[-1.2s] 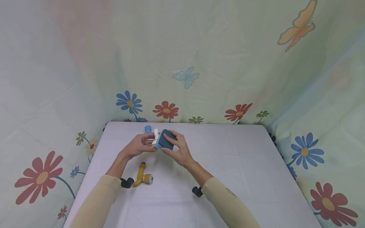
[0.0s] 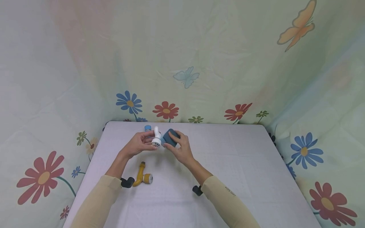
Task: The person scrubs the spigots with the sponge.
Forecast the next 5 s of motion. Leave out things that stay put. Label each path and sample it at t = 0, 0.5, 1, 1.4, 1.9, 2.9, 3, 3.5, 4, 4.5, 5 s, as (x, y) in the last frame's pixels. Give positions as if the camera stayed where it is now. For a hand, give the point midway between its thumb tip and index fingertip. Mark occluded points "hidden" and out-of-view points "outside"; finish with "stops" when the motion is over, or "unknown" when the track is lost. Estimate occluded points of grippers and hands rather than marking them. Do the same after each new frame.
white spigot: (157, 137) (156, 137) (155, 137) (155, 138) (157, 136) (163, 149) (163, 148) (159, 140) (155, 136) stops
left hand: (166, 141) (165, 140) (164, 140) (165, 141) (167, 143) (173, 150) (173, 150) (169, 143) (166, 141) stops

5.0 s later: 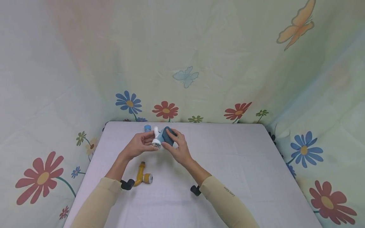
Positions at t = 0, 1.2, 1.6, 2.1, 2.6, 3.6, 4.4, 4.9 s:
blue sponge: (168, 136) (172, 137) (169, 137) (167, 137) (172, 136) (173, 136) stops
right hand: (172, 136) (177, 136) (174, 137) (172, 138) (176, 136) (178, 136) (179, 136) (183, 134)

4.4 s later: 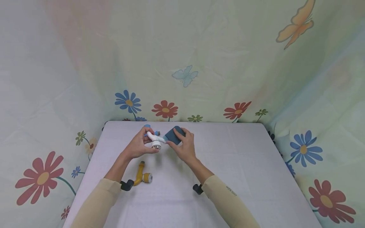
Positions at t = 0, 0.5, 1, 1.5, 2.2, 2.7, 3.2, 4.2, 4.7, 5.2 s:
blue sponge: (174, 136) (175, 136) (175, 133) (173, 131) (172, 130) (167, 132) (167, 134) (171, 135) (164, 136) (165, 135)
white spigot: (156, 139) (156, 136) (157, 139) (158, 143) (160, 140) (160, 144) (158, 140) (156, 134) (154, 130) (155, 130)
left hand: (164, 141) (163, 138) (167, 141) (168, 146) (170, 145) (171, 145) (170, 142) stops
right hand: (178, 135) (182, 134) (182, 131) (181, 129) (179, 127) (174, 130) (174, 131) (175, 134) (169, 136) (168, 136)

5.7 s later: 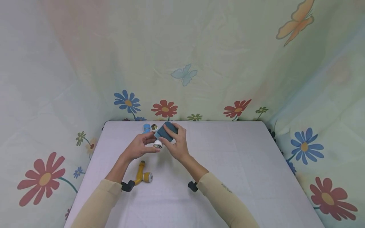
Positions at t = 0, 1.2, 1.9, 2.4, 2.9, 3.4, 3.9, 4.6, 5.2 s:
blue sponge: (166, 132) (164, 136) (166, 134) (171, 132) (173, 132) (176, 132) (168, 133) (167, 133) (173, 133)
white spigot: (157, 138) (153, 130) (154, 131) (155, 132) (155, 132) (154, 132) (154, 132) (156, 137) (161, 150)
right hand: (170, 132) (169, 137) (170, 134) (174, 132) (176, 131) (180, 130) (172, 133) (172, 132) (178, 131)

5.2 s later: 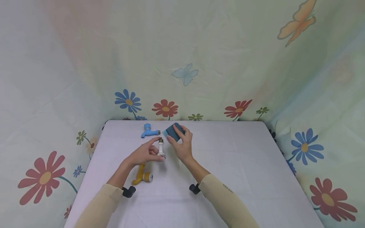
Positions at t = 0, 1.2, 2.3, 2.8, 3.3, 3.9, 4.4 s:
white spigot: (161, 149) (158, 176) (148, 170) stops
yellow spigot: (141, 175) (141, 175) hidden (127, 173) (130, 172) (132, 170) (136, 168)
left hand: (170, 148) (172, 166) (162, 161) (149, 172) (149, 171) (154, 162) (157, 142)

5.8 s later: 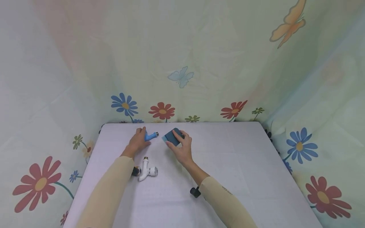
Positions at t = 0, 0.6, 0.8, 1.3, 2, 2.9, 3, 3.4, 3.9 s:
blue sponge: (173, 137) (172, 138) (172, 137) (172, 137) (173, 137) (172, 137) (172, 137) (169, 136) (164, 137)
left hand: (155, 134) (154, 137) (154, 137) (154, 136) (157, 134) (166, 135) (166, 135) (168, 136) (170, 136)
right hand: (177, 136) (177, 136) (177, 136) (177, 136) (177, 136) (176, 136) (176, 137) (173, 138) (168, 139)

